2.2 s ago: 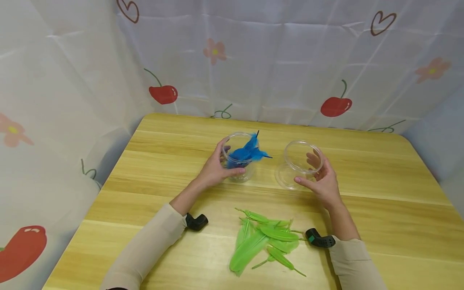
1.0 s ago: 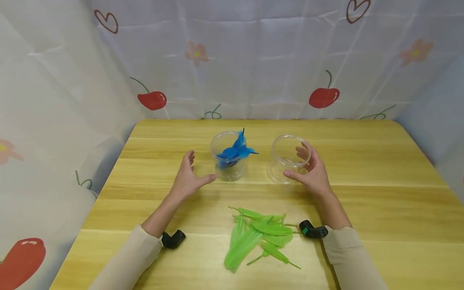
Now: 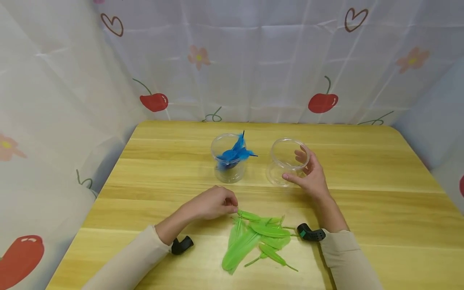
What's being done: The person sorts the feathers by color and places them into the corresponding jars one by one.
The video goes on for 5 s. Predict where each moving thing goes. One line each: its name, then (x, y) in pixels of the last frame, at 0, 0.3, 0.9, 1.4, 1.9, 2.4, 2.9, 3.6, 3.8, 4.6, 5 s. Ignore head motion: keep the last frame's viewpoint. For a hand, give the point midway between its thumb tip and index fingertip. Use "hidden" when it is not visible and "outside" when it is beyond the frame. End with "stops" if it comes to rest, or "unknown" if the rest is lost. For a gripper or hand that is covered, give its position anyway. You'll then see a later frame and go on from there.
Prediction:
large green feather: (236, 239) (236, 239) (236, 239) (235, 237) (227, 227) (220, 204) (241, 200) (268, 178) (269, 167) (272, 147) (277, 154)
left hand: (239, 210) (241, 212) (244, 216) (243, 214) (230, 202) (214, 180) (225, 178) (246, 159) (248, 149) (257, 132) (265, 140)

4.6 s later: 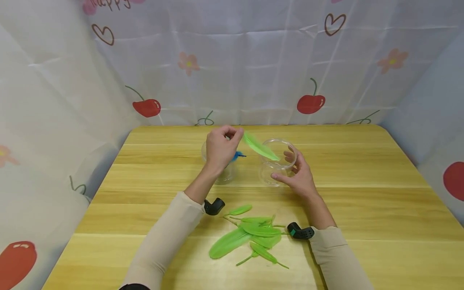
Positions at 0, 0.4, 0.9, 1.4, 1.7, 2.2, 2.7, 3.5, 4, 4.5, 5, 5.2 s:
large green feather: (260, 147) (266, 154) (271, 165) stops
left hand: (244, 133) (253, 141) (258, 148) (252, 147) (248, 153) (245, 172) (243, 189) (245, 215) (243, 227) (243, 229) (244, 228) (244, 226)

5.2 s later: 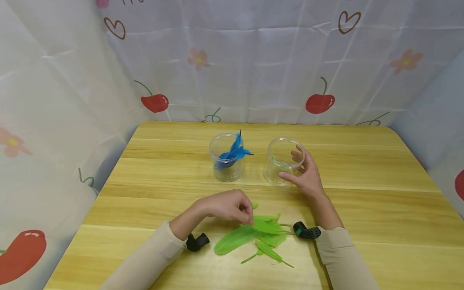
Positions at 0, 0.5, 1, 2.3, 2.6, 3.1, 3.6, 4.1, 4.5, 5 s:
medium green feather: (268, 226) (271, 208) (272, 180) (280, 164) stops
left hand: (252, 224) (253, 207) (257, 186) (275, 170) (272, 173) (270, 180) (271, 195) (274, 210) (273, 217) (272, 224)

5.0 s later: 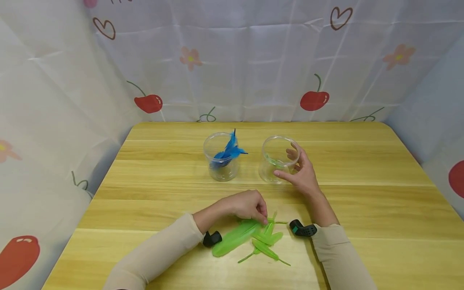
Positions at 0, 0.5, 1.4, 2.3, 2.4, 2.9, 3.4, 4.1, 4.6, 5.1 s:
large broad green feather: (236, 238) (243, 249) (273, 233) (283, 174) (283, 171) (275, 156) (274, 155) (275, 160) stops
left hand: (267, 223) (266, 220) (257, 201) (259, 178) (261, 177) (259, 165) (263, 162) (263, 163) (258, 179) (246, 188)

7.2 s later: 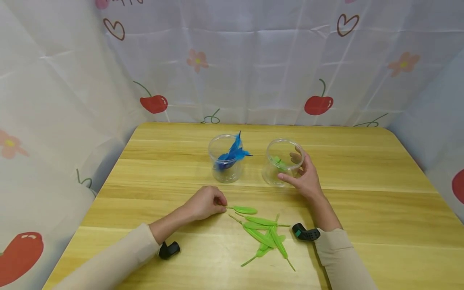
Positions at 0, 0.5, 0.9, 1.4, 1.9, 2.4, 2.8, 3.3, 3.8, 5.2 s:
small green feather: (245, 210) (245, 204) (250, 198) (265, 192) (279, 164) (284, 149) (281, 149) (280, 163) hidden hidden
left hand: (228, 209) (229, 207) (231, 202) (243, 195) (255, 169) (263, 155) (267, 151) (273, 152) (271, 173) (241, 208)

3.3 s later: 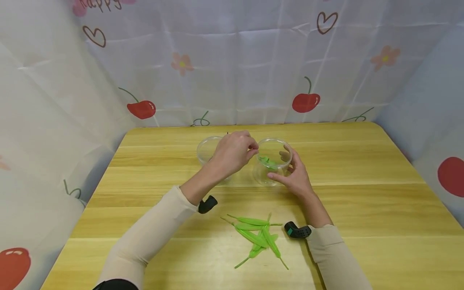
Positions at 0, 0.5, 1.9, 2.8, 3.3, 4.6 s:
slender green feather: (252, 221) (252, 221) (252, 221) (251, 220) (252, 216) (264, 198)
left hand: (259, 151) (256, 173) (231, 209) (233, 215) (231, 217) (240, 211)

